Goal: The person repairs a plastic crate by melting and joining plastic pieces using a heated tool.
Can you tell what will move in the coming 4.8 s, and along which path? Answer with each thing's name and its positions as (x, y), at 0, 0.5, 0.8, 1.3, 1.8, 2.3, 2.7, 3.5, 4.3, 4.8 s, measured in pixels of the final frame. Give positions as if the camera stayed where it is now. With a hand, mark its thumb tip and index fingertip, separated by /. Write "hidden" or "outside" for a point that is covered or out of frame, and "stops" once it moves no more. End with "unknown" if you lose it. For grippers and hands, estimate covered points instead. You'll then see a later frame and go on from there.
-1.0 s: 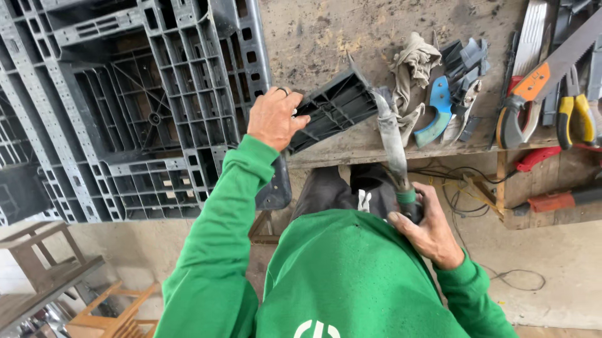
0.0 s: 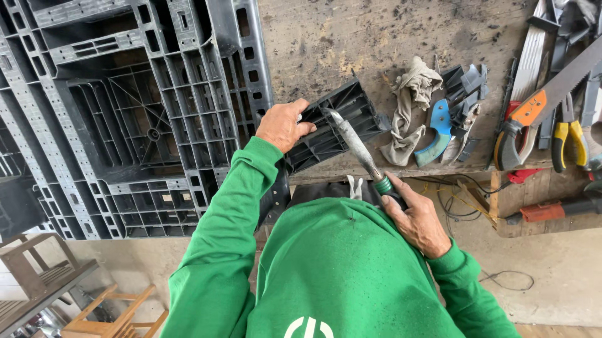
black ribbed plastic crate piece: (329, 127) (330, 125) (332, 125) (333, 120) (340, 118) (337, 122) (337, 123) (336, 124) (335, 125) (339, 130)
soldering iron with green handle: (373, 171) (371, 166) (373, 166) (382, 171) (380, 176) (387, 181) (386, 183) (384, 186) (391, 190) (403, 202)
left hand: (315, 128)/(306, 110) (316, 128)/(302, 114) (316, 127)/(303, 112) (319, 126)/(319, 90) (321, 129)/(329, 99) (320, 130)/(327, 101) (319, 132)/(327, 102) (322, 133)/(323, 98) (322, 136)/(315, 117) (324, 145)/(318, 130)
right hand: (385, 200)/(387, 173) (383, 190)/(383, 165) (384, 191)/(385, 164) (394, 195)/(393, 168) (391, 202)/(393, 172) (398, 205)/(397, 177) (397, 210)/(397, 178) (391, 214)/(396, 178) (395, 221)/(393, 193) (417, 219)/(401, 200)

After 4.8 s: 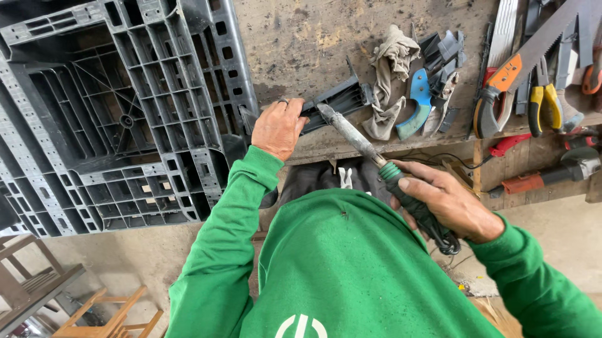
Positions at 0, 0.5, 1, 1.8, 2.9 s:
right hand: (402, 183)/(386, 168) (398, 179)/(386, 161) (394, 181)/(385, 156) (405, 180)/(385, 169) (414, 170)/(402, 185)

